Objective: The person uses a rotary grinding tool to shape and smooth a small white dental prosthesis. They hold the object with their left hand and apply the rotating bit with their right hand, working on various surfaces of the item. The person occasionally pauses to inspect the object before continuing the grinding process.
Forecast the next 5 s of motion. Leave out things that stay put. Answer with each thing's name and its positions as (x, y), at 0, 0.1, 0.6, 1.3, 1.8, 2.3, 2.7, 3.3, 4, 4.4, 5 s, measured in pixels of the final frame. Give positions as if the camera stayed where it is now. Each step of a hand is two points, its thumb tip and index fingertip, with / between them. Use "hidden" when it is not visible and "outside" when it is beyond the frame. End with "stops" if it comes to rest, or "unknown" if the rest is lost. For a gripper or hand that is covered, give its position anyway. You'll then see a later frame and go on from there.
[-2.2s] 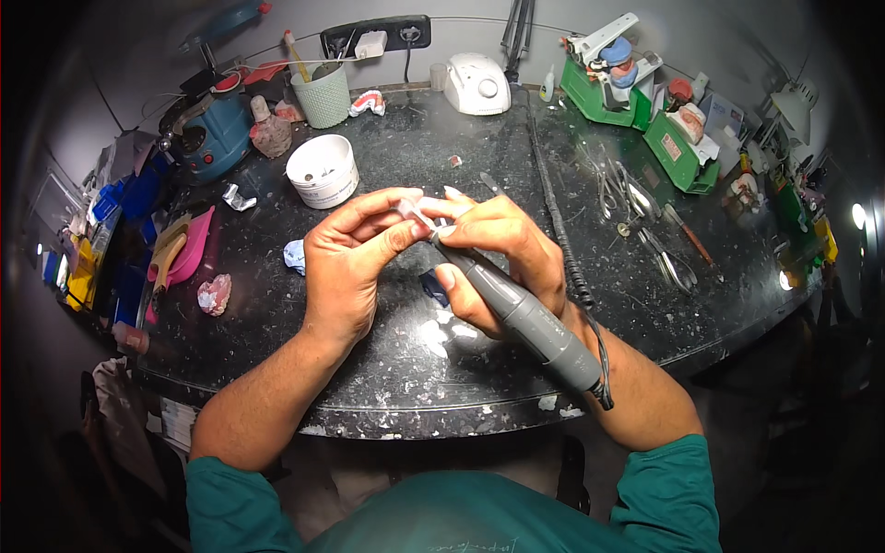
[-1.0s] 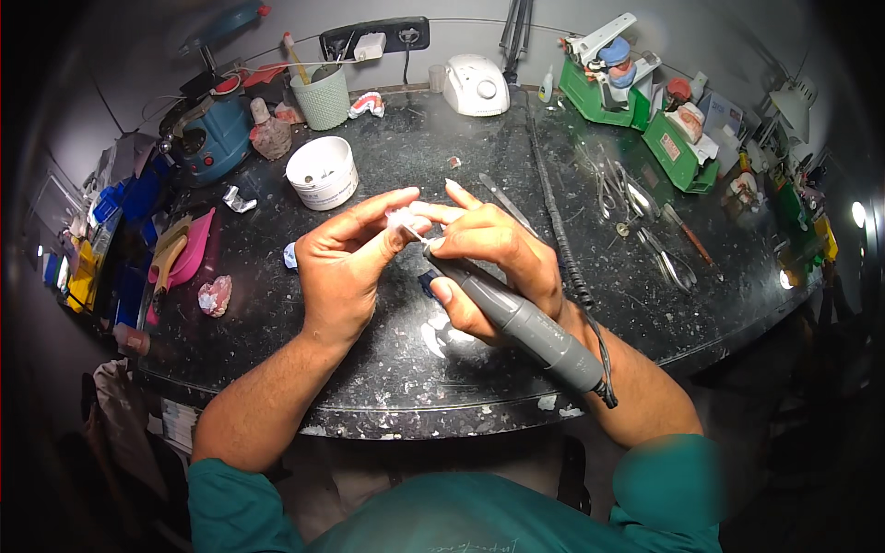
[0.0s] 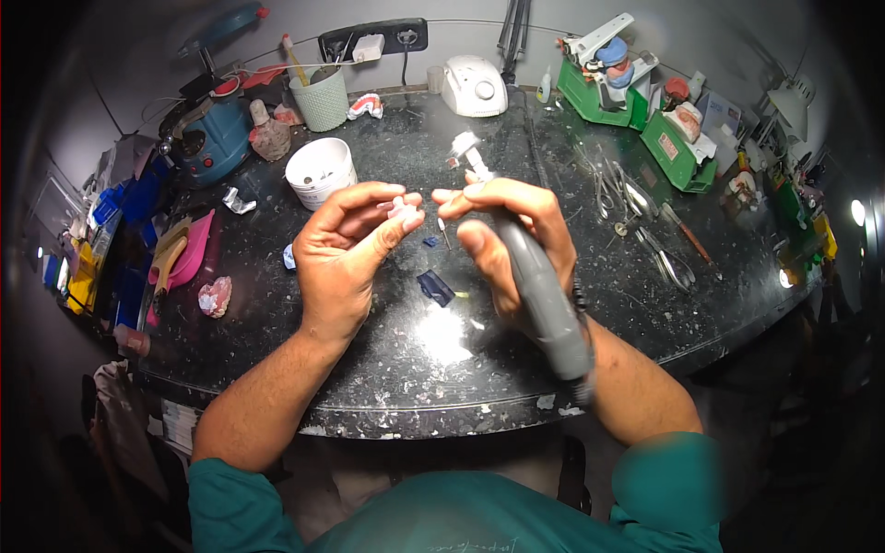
gray corded rotary handpiece: (536, 279) (521, 272) (512, 271) (536, 261) (507, 299) (508, 303) (504, 307) (505, 302) (506, 300) (533, 257) (523, 274)
small white and pink dental prosthesis: (401, 207) (397, 207) (422, 220) (435, 219) (409, 209) (401, 218) (400, 218) (405, 218) (410, 216) (427, 222) (433, 219)
left hand: (403, 222)/(396, 189) (405, 221)/(393, 193) (407, 224)/(408, 206) (419, 229)/(420, 203) (402, 223)/(398, 196) (402, 223)/(396, 198) (399, 224)/(391, 206) (401, 223)/(392, 211) (406, 225)/(392, 212) (422, 238)/(411, 216) (428, 244)/(424, 222)
right hand: (456, 241)/(468, 203) (453, 226)/(461, 199) (433, 236)/(447, 200) (455, 219)/(465, 171) (444, 260)/(452, 220) (436, 272)/(447, 230) (433, 275)/(440, 237) (439, 271)/(441, 234) (438, 263)/(449, 217) (447, 226)/(453, 191) (455, 228)/(465, 195)

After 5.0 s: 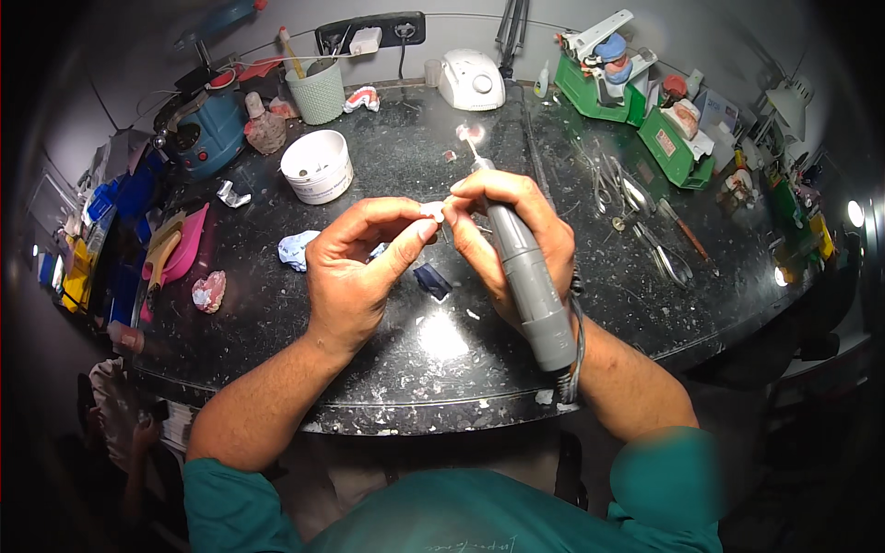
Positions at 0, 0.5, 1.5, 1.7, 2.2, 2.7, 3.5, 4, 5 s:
gray corded rotary handpiece: (524, 267) (524, 268) (497, 289) stops
small white and pink dental prosthesis: (433, 210) (420, 204) (409, 197) (411, 196) (409, 198) (409, 198) stops
left hand: (427, 236)/(424, 213) (412, 220)/(411, 203) (402, 214)/(399, 202) (401, 213)/(397, 204) (401, 216)/(396, 207) (401, 214)/(398, 203) (400, 213)/(391, 203) stops
right hand: (455, 220)/(466, 186) (449, 224)/(454, 175) (428, 259)/(451, 223) (432, 257)/(451, 224) (429, 260)/(445, 224) stops

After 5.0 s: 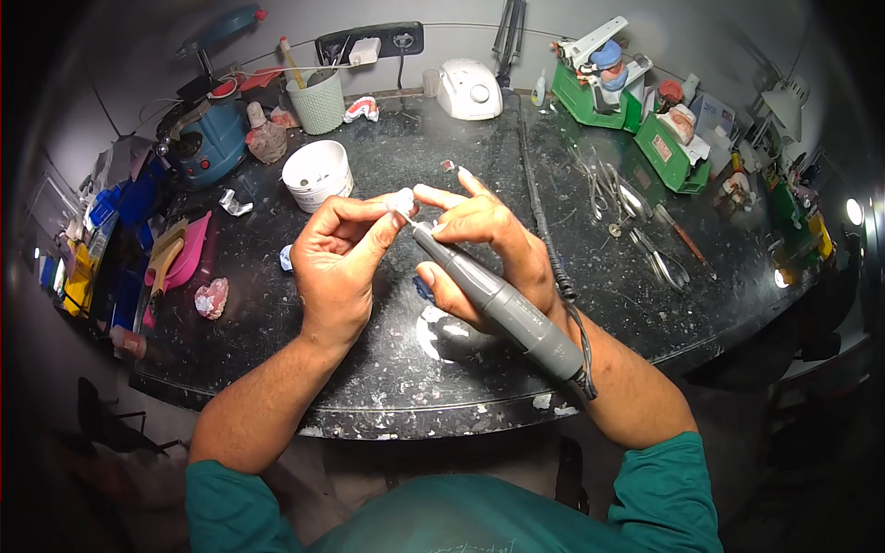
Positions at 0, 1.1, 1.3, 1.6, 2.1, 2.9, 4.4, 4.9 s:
gray corded rotary handpiece: (498, 299) (532, 255) (532, 255) (509, 269) (504, 267) (502, 278) (495, 303) (495, 303)
small white and pink dental prosthesis: (400, 206) (425, 211) (431, 218) (424, 225) (420, 219) (435, 222) (409, 215) (407, 215)
left hand: (395, 219)/(389, 208) (411, 229)/(402, 217) (417, 231)/(414, 222) (404, 223)/(417, 221) (400, 214)/(409, 211) (421, 236)/(424, 219) (402, 229)/(395, 216) (400, 230)/(393, 216)
right hand: (429, 267)/(440, 230) (457, 210)/(472, 173) (452, 218)/(462, 182) (446, 230)/(447, 196) (430, 239)/(445, 197) (446, 235)/(449, 203) (429, 268)/(442, 229) (431, 270)/(442, 233)

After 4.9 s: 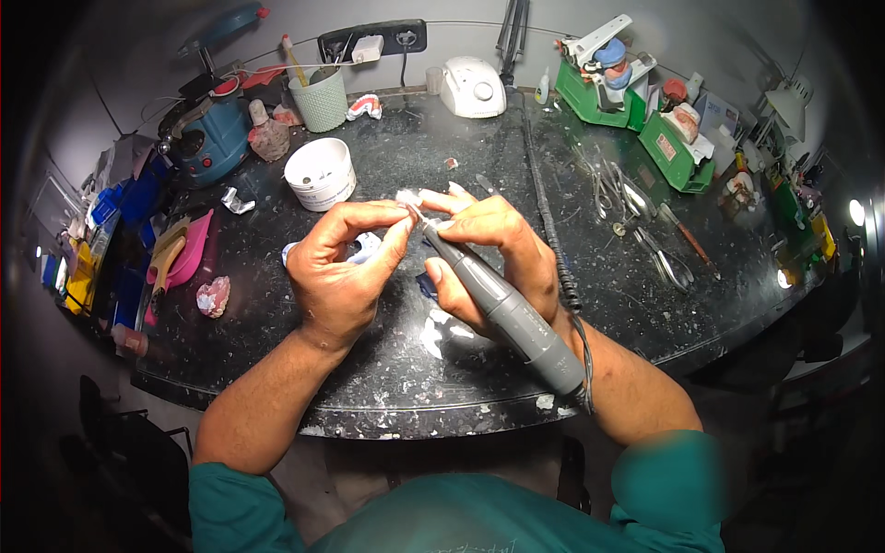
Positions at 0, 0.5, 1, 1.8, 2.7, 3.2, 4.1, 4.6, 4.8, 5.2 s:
gray corded rotary handpiece: (499, 303) (501, 307) (500, 307) (497, 302) (499, 302) (510, 301) (531, 272) (534, 272) (532, 276) (501, 299)
small white and pink dental prosthesis: (411, 213) (406, 215) (403, 214) (409, 207) (407, 208) (402, 211) (435, 219) (432, 217) (433, 219) (411, 205)
left hand: (404, 229)/(397, 214) (400, 231)/(397, 215) (397, 228)/(394, 215) (399, 226)/(394, 214) (399, 228)/(392, 212) (397, 228)/(392, 214) (414, 234)/(414, 211) (411, 225)/(417, 214) (410, 226)/(416, 213) (396, 211)/(400, 200)
right hand: (435, 269)/(446, 232) (438, 268)/(447, 233) (435, 269)/(448, 233) (430, 271)/(444, 232) (430, 272)/(443, 232) (430, 275)/(453, 221) (454, 230)/(469, 192) (454, 230)/(468, 189) (452, 234)/(466, 188) (438, 256)/(458, 218)

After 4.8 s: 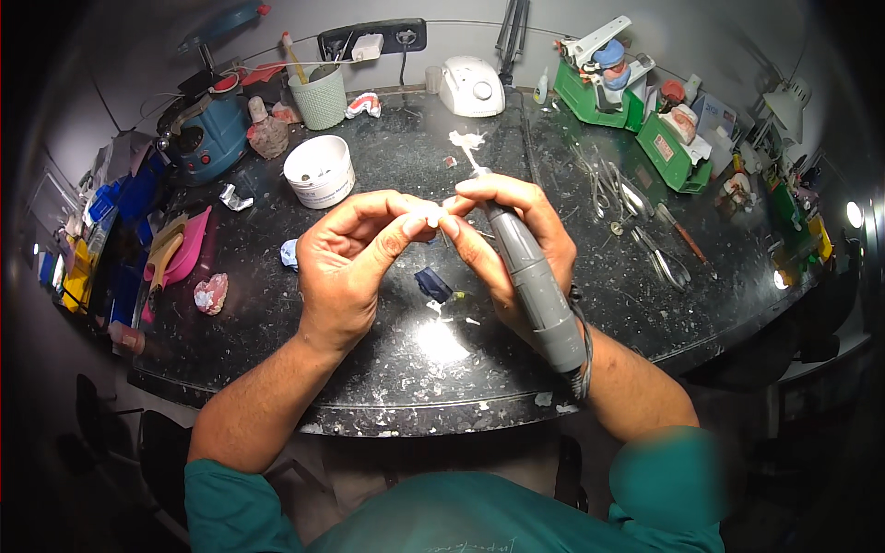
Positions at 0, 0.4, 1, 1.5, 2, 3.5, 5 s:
gray corded rotary handpiece: (530, 272) (499, 295) (502, 301) (498, 301) (498, 302) (512, 291) (504, 293)
small white and pink dental prosthesis: (431, 216) (410, 203) (405, 201) (401, 206) (400, 208) (407, 199) (413, 203)
left hand: (409, 223)/(415, 210) (395, 208)/(398, 197) (387, 213)/(387, 199) (399, 222)/(393, 210) (399, 224)/(391, 211) (389, 206)/(399, 201) (394, 211)/(397, 202)
right hand: (450, 231)/(465, 185) (436, 253)/(456, 215) (432, 262)/(458, 223) (430, 265)/(450, 227) (426, 268)/(448, 230) (446, 245)/(457, 200) (440, 255)/(455, 220)

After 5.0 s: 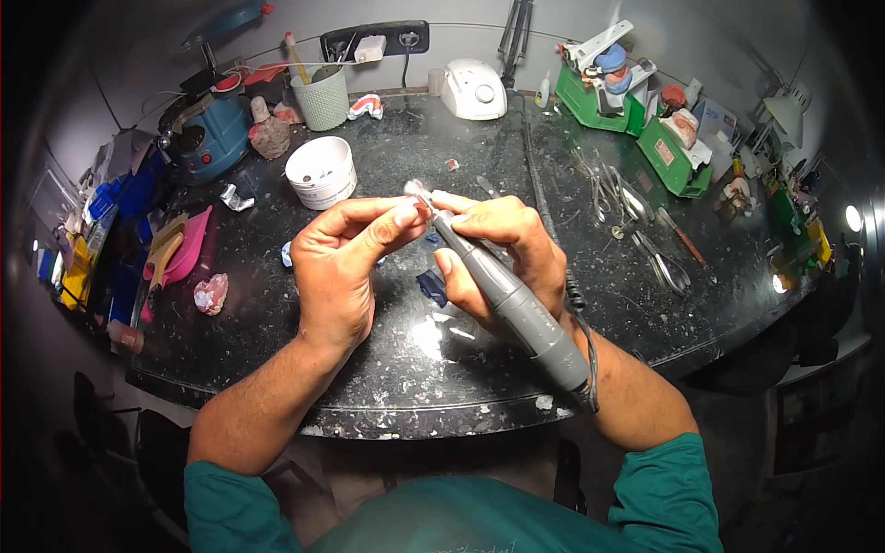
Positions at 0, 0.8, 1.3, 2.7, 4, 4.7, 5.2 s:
gray corded rotary handpiece: (507, 296) (508, 296) (508, 298) (542, 268) (534, 257) (530, 268) (535, 287)
small white and pink dental prosthesis: (418, 205) (416, 205) (416, 206) (435, 217) (446, 232) (431, 218) (421, 208)
left hand: (398, 213)/(402, 203) (398, 213)/(401, 202) (398, 214)/(402, 203) (410, 224)/(419, 212) (431, 236)/(447, 223) (431, 238)/(434, 210) (409, 220)/(404, 191)
right hand: (444, 258)/(460, 223) (446, 257)/(461, 223) (440, 262)/(459, 226) (458, 226)/(468, 185) (454, 219)/(451, 187) (451, 225)/(458, 187) (457, 249)/(457, 201)

